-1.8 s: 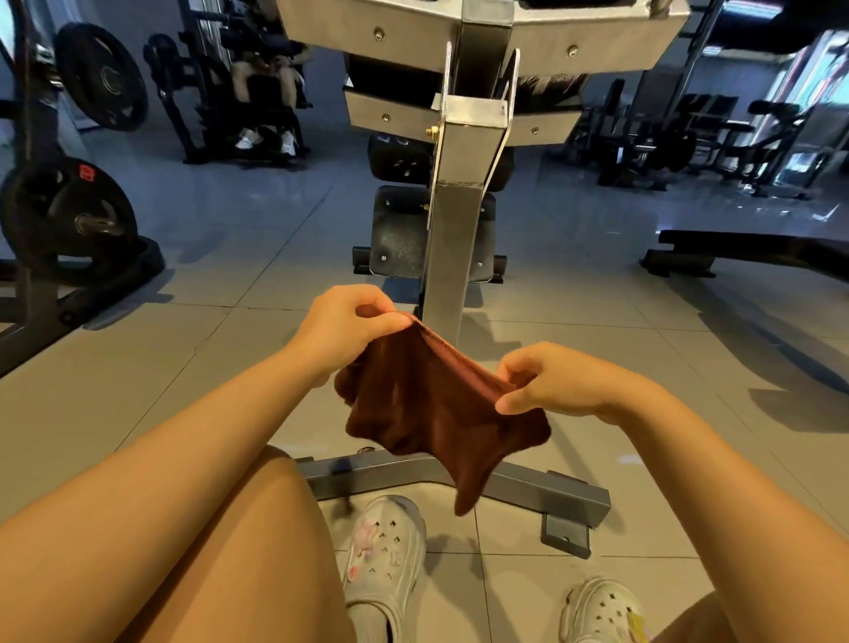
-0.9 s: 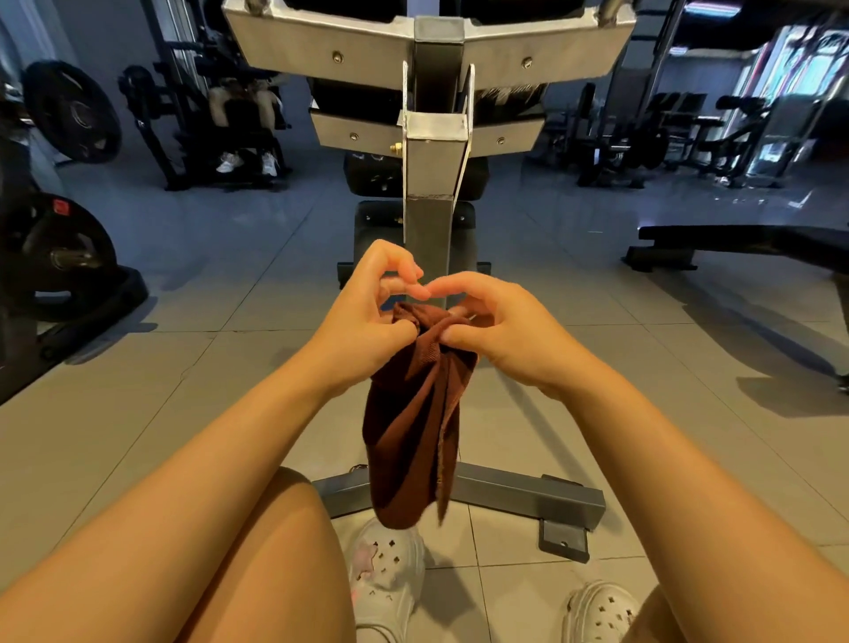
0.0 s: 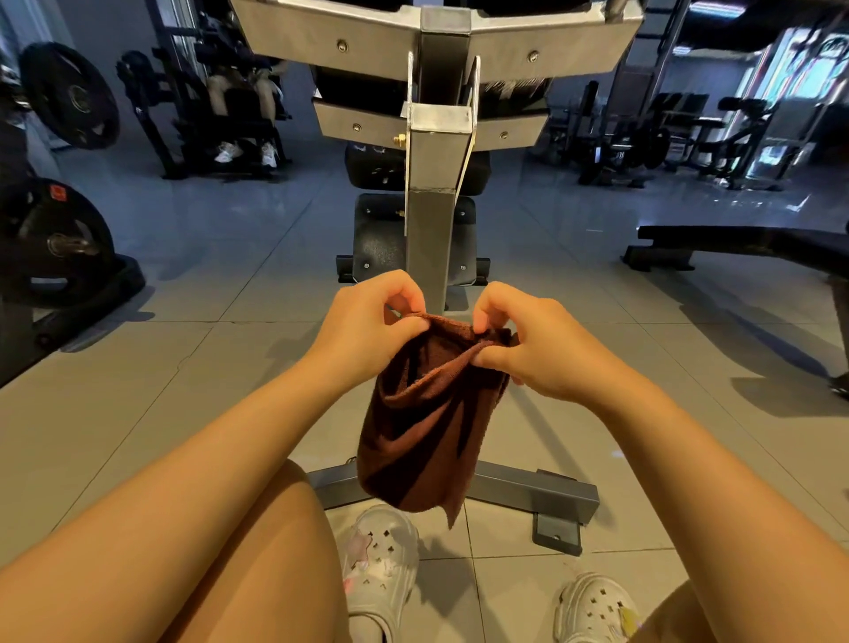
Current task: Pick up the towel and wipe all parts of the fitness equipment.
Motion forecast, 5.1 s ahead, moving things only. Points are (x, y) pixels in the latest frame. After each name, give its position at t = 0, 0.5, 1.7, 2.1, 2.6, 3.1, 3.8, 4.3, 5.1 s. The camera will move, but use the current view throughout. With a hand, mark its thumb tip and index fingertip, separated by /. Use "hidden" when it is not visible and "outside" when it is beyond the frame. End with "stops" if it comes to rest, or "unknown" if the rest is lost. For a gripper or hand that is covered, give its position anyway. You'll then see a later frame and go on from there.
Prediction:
brown towel: (431, 414) (473, 414) (469, 386) (468, 362) (301, 224) (96, 8) (26, 49) (127, 55) outside
left hand: (427, 318)/(425, 314) (406, 365)/(406, 358) (397, 297)/(404, 308) (362, 251)/(360, 230) (199, 68)/(212, 46) outside outside outside outside
right hand: (470, 348)/(475, 331) (487, 336)/(489, 337) (504, 316)/(510, 319) (493, 225)/(483, 234) (331, 36)/(286, 59) outside outside outside outside

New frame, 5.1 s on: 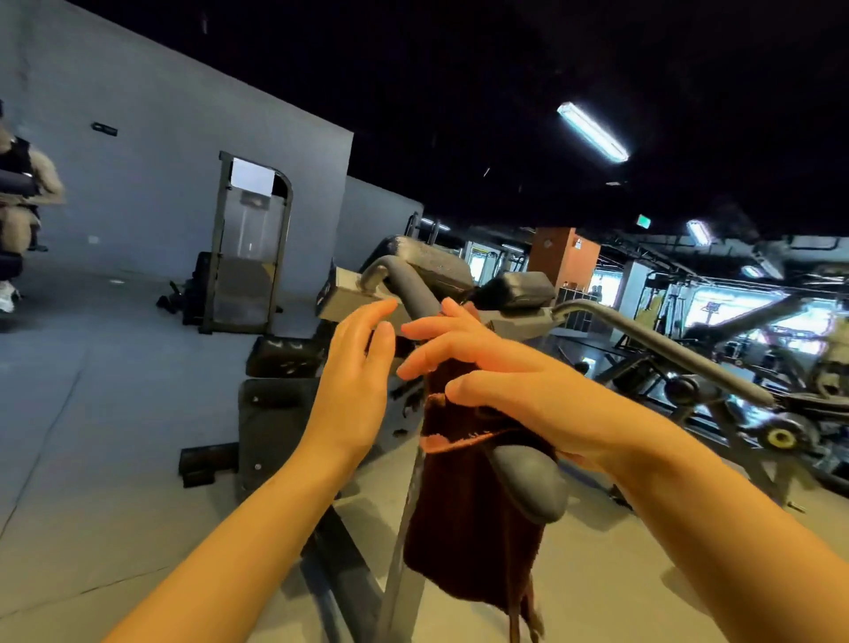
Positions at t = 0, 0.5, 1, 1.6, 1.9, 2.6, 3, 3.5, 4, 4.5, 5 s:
brown towel: (471, 497) (489, 577) (476, 384) (416, 372) (423, 385) (391, 316) (401, 314) (406, 319) (386, 320) (387, 318) (434, 416)
left hand: (386, 317)/(400, 291) (415, 385)/(425, 360) (295, 301)/(312, 282) (338, 302)/(352, 277) (339, 311)/(358, 283) (329, 304)/(350, 281) (328, 303)/(349, 280) (330, 303)/(350, 279) (328, 304)/(348, 280) (332, 301)/(347, 277) (336, 306)/(351, 282)
right hand: (445, 394)/(394, 376) (452, 421)/(501, 421) (407, 292)/(423, 247) (434, 345)/(420, 274) (430, 348)/(439, 285) (406, 316)/(399, 268) (397, 293)/(402, 248) (431, 331)/(404, 267) (360, 300)/(413, 259) (394, 272)/(397, 250) (455, 391)/(461, 320)

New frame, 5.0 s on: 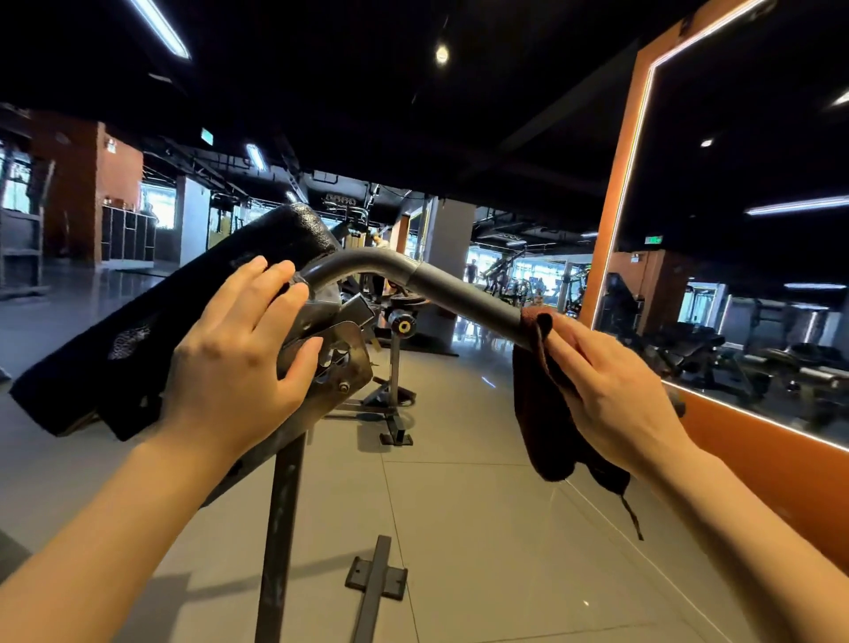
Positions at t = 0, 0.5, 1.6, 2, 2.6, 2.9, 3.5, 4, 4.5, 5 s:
brown towel: (554, 404) (413, 341) (392, 315) (602, 405) outside outside (291, 586) outside (332, 590) outside
left hand: (306, 333)/(295, 288) (295, 333)/(284, 285) (292, 338)/(285, 281) (400, 408)/(396, 338) (553, 563)/(553, 515) (437, 553)/(452, 544) (294, 512)/(301, 508) (282, 562)/(295, 552) (296, 500)/(314, 494) (294, 538)/(310, 526)
right hand: (556, 379)/(539, 322) (442, 311)/(403, 263) (426, 314)/(404, 256) (623, 426)/(624, 357) (608, 580)/(575, 547) (449, 562)/(423, 552) (353, 543)/(347, 537) (383, 582)/(382, 582) (378, 531)/(368, 547) (385, 563)/(380, 566)

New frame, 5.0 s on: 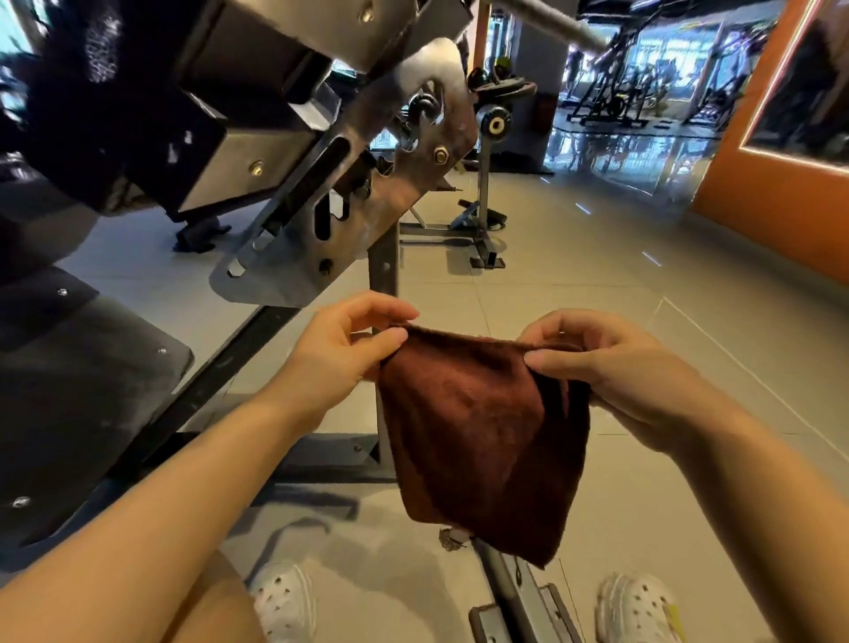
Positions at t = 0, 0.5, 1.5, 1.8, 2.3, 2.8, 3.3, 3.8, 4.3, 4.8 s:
brown towel: (484, 437) (421, 487) (409, 422) (400, 457) (419, 440) (367, 463) (470, 459) (509, 453) (399, 425) (395, 456)
left hand: (403, 327)/(421, 314) (381, 362)/(401, 348) (361, 323)/(374, 307) (378, 343)/(392, 316) (416, 338)/(415, 319) (430, 361)/(431, 333) (464, 434)/(451, 382) (431, 447)/(422, 473) (409, 373)/(429, 390) (410, 416)/(416, 418)
right hand: (521, 357)/(515, 359) (472, 432)/(479, 430) (447, 352)/(427, 371) (403, 376)/(400, 371) (452, 363)/(432, 364) (418, 379)/(415, 370) (440, 316)/(423, 320) (611, 350)/(596, 315) (388, 430)/(372, 414) (428, 420)/(423, 379)

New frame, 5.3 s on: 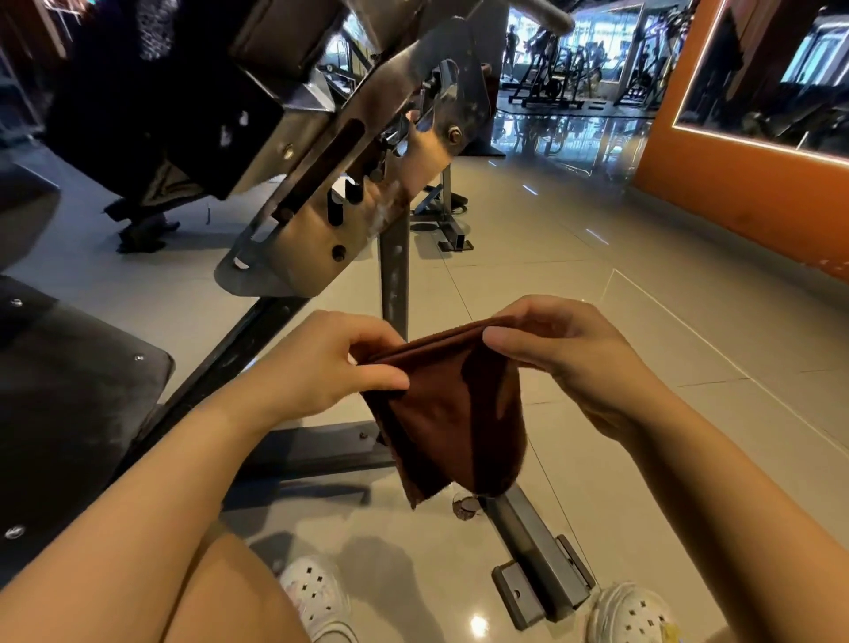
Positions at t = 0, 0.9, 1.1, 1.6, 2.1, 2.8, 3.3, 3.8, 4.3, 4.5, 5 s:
brown towel: (458, 411) (441, 341) (469, 187) (390, 255) (401, 249) (391, 260) (400, 225) (412, 210) (382, 216) (372, 246) (362, 310)
left hand: (418, 373)/(422, 360) (356, 276)/(349, 238) (336, 265)/(335, 219) (331, 264)/(326, 228) (324, 257)/(323, 218) (316, 256)/(325, 217) (315, 251)/(323, 217) (318, 250)/(324, 214) (352, 245)/(344, 222) (379, 252)/(370, 236) (368, 269)/(370, 264)
right hand: (491, 334)/(478, 334) (466, 276)/(461, 272) (466, 173)/(468, 144) (340, 254)/(332, 269) (356, 260)/(362, 231) (355, 269)/(352, 258) (364, 230)/(378, 190) (372, 200)/(399, 163) (369, 237)/(381, 204) (367, 253)/(376, 224) (388, 290)/(383, 264)

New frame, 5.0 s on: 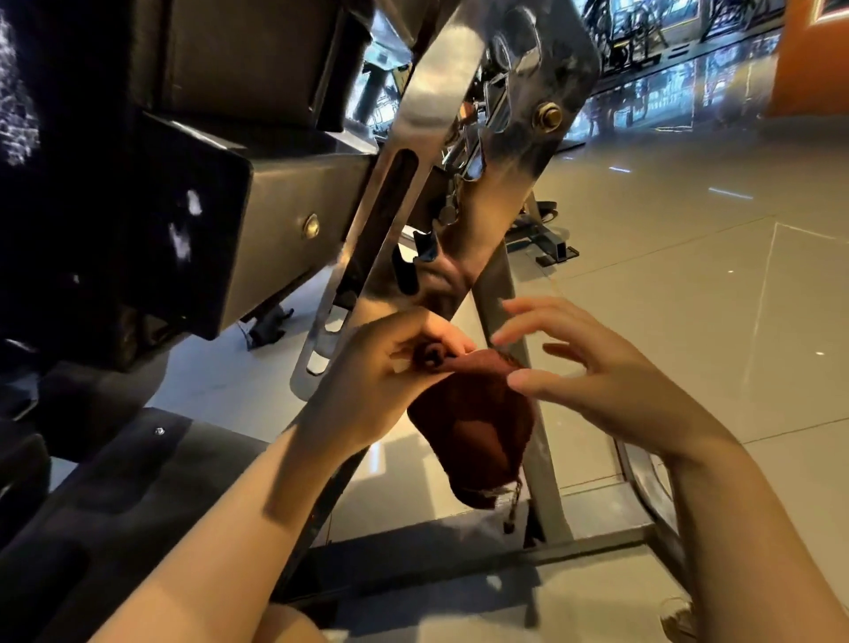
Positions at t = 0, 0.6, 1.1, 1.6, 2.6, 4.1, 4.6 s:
brown towel: (474, 422) (465, 428) (492, 428) (517, 438) (564, 204) (443, 233) (537, 69)
left hand: (467, 356)/(468, 345) (447, 365)/(453, 337) (488, 342)/(448, 326) (477, 360)/(494, 346) (430, 266)/(417, 245) (399, 335)/(374, 267) (438, 319)/(401, 253)
right hand: (505, 378)/(487, 339) (491, 437)/(498, 444) (525, 401)/(486, 376) (550, 377)/(549, 357) (460, 226)/(460, 160) (392, 252)/(369, 221) (454, 71)/(441, 31)

